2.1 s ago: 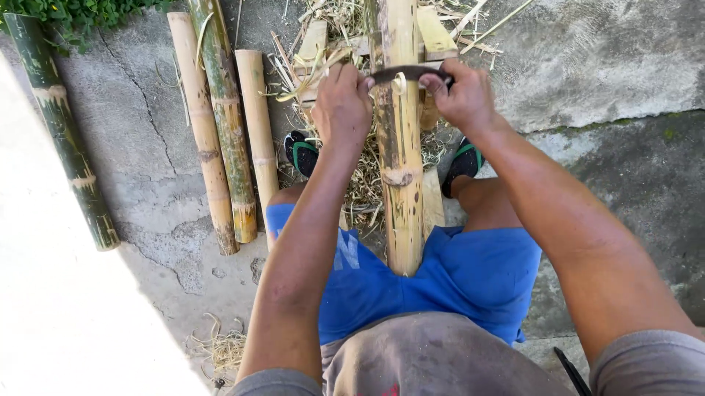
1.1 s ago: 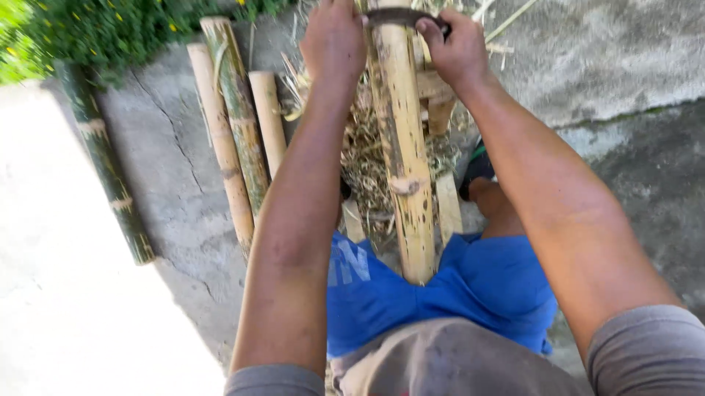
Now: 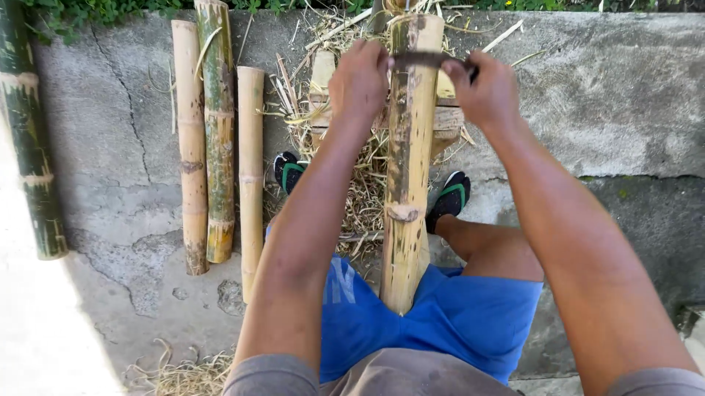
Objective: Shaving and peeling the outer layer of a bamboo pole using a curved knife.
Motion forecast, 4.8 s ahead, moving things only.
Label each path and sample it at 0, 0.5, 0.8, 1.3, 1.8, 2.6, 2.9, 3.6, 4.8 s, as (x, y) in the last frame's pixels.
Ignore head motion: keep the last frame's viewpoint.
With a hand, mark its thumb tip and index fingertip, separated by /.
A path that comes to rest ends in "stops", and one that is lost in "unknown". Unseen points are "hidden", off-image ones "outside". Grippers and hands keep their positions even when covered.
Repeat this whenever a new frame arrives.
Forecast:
curved knife: (430, 59) (422, 26) (419, 97) (414, 196) (428, 22) (409, 239) (421, 137) (417, 205) (411, 238)
left hand: (386, 60)/(381, 70) (379, 26)/(369, 35) (370, 96)/(368, 104) (374, 192)/(369, 195) (388, 22)/(385, 26) (376, 234)/(368, 234) (384, 137)/(379, 138) (382, 210)/(375, 209) (384, 230)/(380, 230)
right hand: (446, 66)/(463, 84) (437, 34)/(455, 41) (430, 107)/(453, 118) (427, 194)/(447, 199) (443, 35)/(468, 48) (421, 239)/(432, 234) (438, 144)/(453, 152) (429, 214)/(447, 216) (425, 248)/(440, 251)

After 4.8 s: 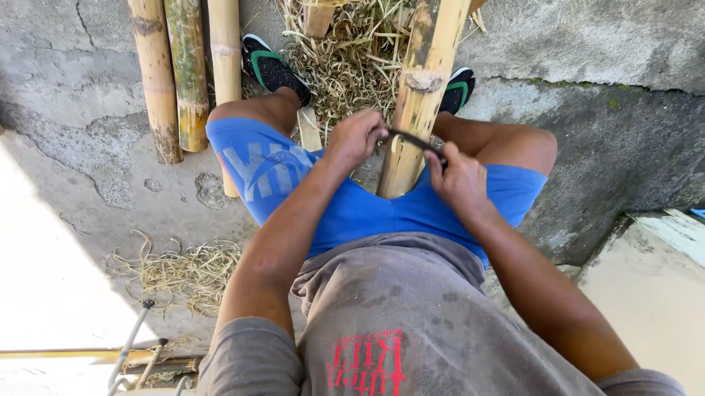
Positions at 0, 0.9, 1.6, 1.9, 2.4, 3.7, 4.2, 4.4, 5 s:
curved knife: (414, 140) (427, 74) (399, 155) (428, 70) (401, 171) (410, 159) (411, 114) (409, 110) (417, 52)
left hand: (385, 128)/(379, 128) (395, 70)/(386, 68) (363, 146)/(361, 145) (392, 69)/(385, 66) (371, 159)/(367, 158) (376, 155)/(373, 152) (372, 86)/(375, 93) (373, 89)/(381, 96) (377, 20)/(386, 35)
right hand: (428, 151)/(443, 156) (440, 87)/(450, 91) (413, 160)/(422, 162) (444, 82)/(451, 84) (416, 173)/(425, 177) (421, 171)/(430, 165) (451, 114)/(444, 108) (448, 112)/(445, 107) (446, 67)/(457, 51)

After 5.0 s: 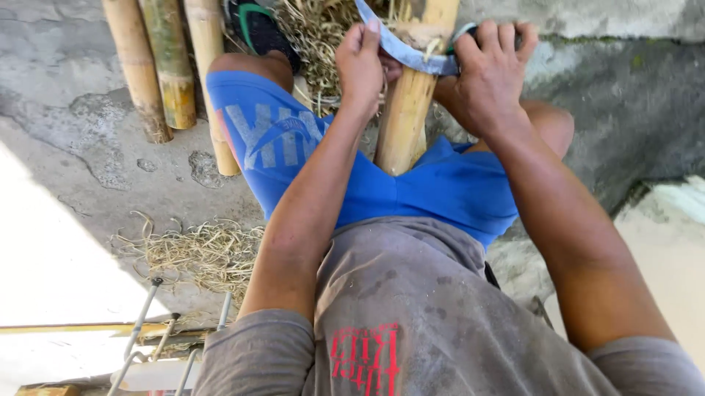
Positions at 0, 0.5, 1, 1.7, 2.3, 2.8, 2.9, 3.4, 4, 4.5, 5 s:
curved knife: (419, 61) (412, 102) (421, 31) (421, 75) (409, 101) (417, 82) (418, 85) (442, 80) (501, 93) (508, 74) (492, 86)
left hand: (374, 26)/(386, 41) (369, 78)/(381, 87) (372, 3)/(381, 20) (375, 47)/(387, 57) (369, 83)/(379, 93) (370, 56)/(383, 66) (373, 47)/(385, 56) (390, 115)/(384, 112) (427, 67)/(432, 66) (440, 100)/(416, 86) (396, 77)/(382, 47)
right hand: (450, 78)/(463, 62) (459, 91)/(455, 91) (452, 57)/(465, 23) (444, 80)/(460, 72) (454, 96)/(457, 95) (463, 80)/(464, 80) (469, 70)/(469, 70) (473, 88)/(461, 78) (470, 152)/(479, 148) (469, 136)/(482, 133) (481, 138)/(488, 134)

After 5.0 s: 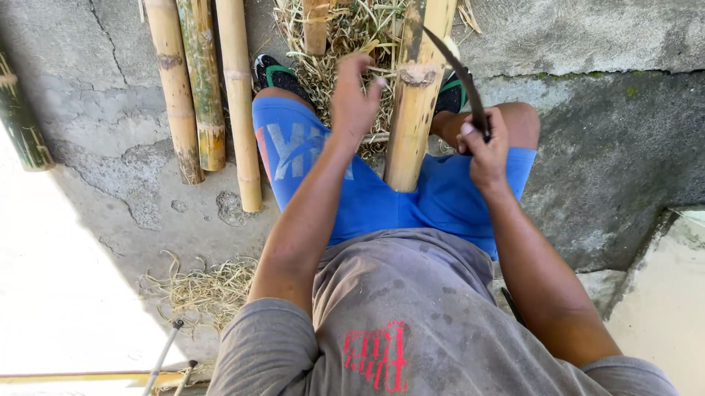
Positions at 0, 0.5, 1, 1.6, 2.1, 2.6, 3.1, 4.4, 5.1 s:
curved knife: (465, 79) (466, 57) (427, 55) (425, 125) (417, 77) (413, 159) (411, 98) (416, 93) (436, 68)
left hand: (380, 80)/(365, 55) (352, 43)/(357, 54) (407, 42)/(400, 35) (406, 116)/(395, 116) (390, 69)/(382, 66) (388, 151)/(382, 150) (391, 124)/(383, 112) (404, 148)/(401, 142) (364, 137)/(345, 118)
right hand: (463, 126)/(469, 123) (470, 95)/(473, 98) (440, 65)/(445, 85) (435, 130)/(441, 135) (432, 87)/(443, 95) (427, 162)/(439, 171) (436, 110)/(442, 119) (435, 106)/(438, 117) (461, 94)/(456, 107)

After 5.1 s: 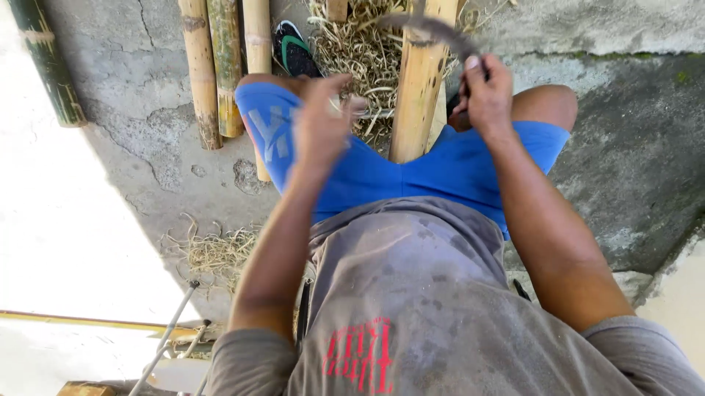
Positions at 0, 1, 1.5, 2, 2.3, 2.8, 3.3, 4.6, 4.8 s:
curved knife: (443, 32) outside outside outside outside outside outside outside outside
left hand: (357, 98)/(340, 78) (426, 98)/(410, 67) (426, 87)/(379, 53) (436, 87)/(386, 49) outside outside outside outside outside
right hand: (467, 61)/(463, 76) (527, 1)/(504, 24) outside outside/(474, 12) outside outside outside outside outside/(483, 4)

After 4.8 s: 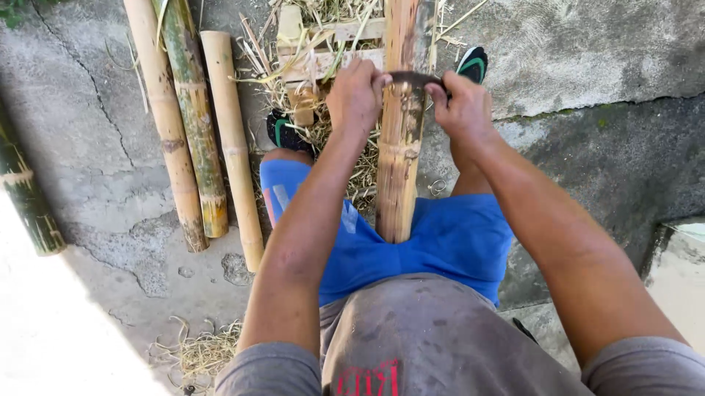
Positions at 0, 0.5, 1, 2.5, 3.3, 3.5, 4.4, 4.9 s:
curved knife: (416, 78) (417, 146) outside outside (440, 87) (431, 148) outside (437, 88)
left hand: (389, 73)/(374, 80) (386, 147)/(376, 149) outside outside (416, 86)/(405, 91) (414, 139)/(404, 141) outside (416, 85)/(408, 85)
right hand: (426, 82)/(446, 90) (427, 149)/(437, 153) outside outside (450, 94)/(457, 102) (440, 145)/(448, 150) outside/(459, 12) (445, 94)/(451, 104)

